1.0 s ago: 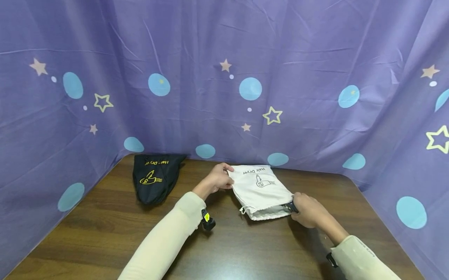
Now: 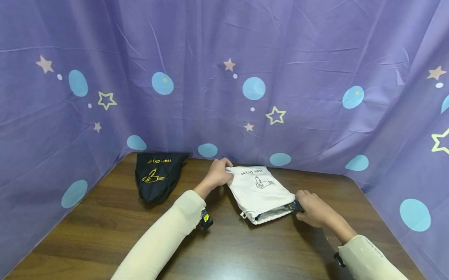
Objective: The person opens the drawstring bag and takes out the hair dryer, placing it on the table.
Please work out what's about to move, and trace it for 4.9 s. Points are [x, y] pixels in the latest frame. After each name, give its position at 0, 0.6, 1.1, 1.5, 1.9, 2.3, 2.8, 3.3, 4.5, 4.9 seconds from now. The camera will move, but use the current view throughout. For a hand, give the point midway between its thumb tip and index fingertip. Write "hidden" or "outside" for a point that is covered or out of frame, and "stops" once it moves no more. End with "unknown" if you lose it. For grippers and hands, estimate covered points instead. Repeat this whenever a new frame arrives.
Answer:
white drawstring bag: [260, 193] [259, 196] [259, 198] [258, 198] [256, 201] [256, 201] [254, 201] [250, 201] [244, 199] [241, 197]
dark blue hair dryer: [293, 206] [295, 202] [293, 200] [293, 200] [291, 197] [291, 195] [291, 195] [287, 194] [281, 191] [279, 190]
left hand: [226, 172] [247, 176] [250, 176] [250, 176] [249, 175] [249, 175] [245, 174] [239, 172] [238, 174] [234, 171]
right hand: [292, 209] [292, 202] [291, 198] [293, 197] [293, 195] [294, 195] [293, 194] [293, 195] [296, 195] [297, 195]

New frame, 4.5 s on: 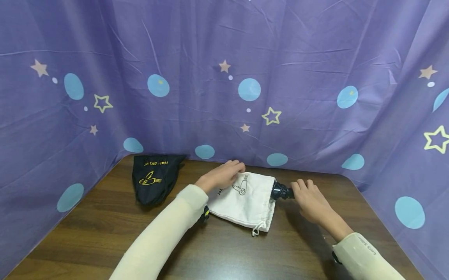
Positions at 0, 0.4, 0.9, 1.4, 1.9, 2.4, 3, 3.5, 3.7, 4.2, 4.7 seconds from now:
white drawstring bag: [241, 200] [238, 197] [240, 198] [239, 198] [235, 197] [232, 196] [233, 197] [232, 197] [230, 197] [230, 198] [226, 198]
left hand: [235, 174] [231, 172] [239, 173] [238, 175] [232, 172] [227, 173] [232, 180] [235, 201] [237, 213] [233, 219] [224, 222]
right hand: [292, 194] [293, 194] [294, 193] [293, 194] [293, 194] [299, 197] [299, 197] [298, 198] [298, 198] [298, 199] [298, 202]

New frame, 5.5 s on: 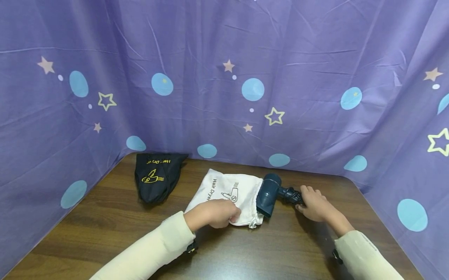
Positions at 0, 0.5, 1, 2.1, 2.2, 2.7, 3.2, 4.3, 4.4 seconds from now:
dark blue hair dryer: [285, 194] [285, 193] [284, 189] [315, 181] [318, 180] [331, 182] [338, 186] stops
right hand: [293, 201] [289, 196] [291, 193] [324, 187] [327, 187] [340, 191] [346, 194] [335, 189] [332, 187]

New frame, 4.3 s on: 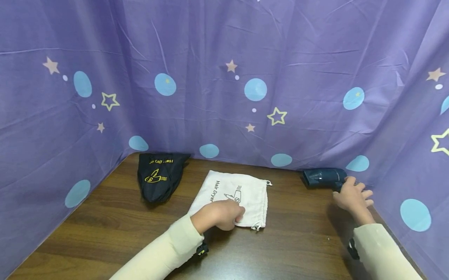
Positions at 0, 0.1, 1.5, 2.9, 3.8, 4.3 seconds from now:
white drawstring bag: [231, 200] [231, 200] [233, 199] [246, 205] [255, 203] [259, 201]
left hand: [227, 222] [228, 222] [211, 210] [224, 219] [225, 208] [228, 207]
right hand: [337, 189] [335, 187] [257, 187] [256, 205] [267, 208] [271, 207]

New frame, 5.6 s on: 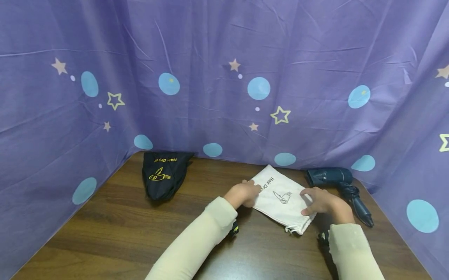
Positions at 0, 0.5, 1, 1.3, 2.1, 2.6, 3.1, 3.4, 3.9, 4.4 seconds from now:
white drawstring bag: [281, 198] [289, 199] [294, 199] [297, 198] stops
left hand: [249, 197] [258, 196] [262, 196] [266, 195] [267, 196] [254, 193] [214, 178] [196, 171] [174, 167] [166, 168]
right hand: [297, 204] [305, 205] [310, 205] [313, 205] stops

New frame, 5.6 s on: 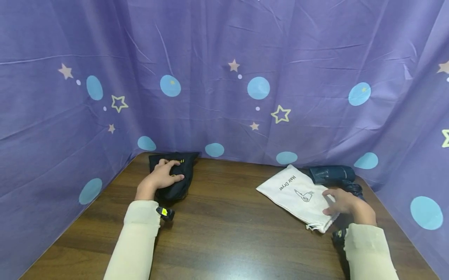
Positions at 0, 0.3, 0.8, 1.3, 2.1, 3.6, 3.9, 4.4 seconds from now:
black drawstring bag: [171, 177] [173, 177] [182, 177] [188, 178] [200, 181] [223, 188] [227, 189] [233, 192]
left hand: [176, 169] [179, 169] [188, 170] [194, 170] [205, 174] [231, 183] [235, 184] [241, 187]

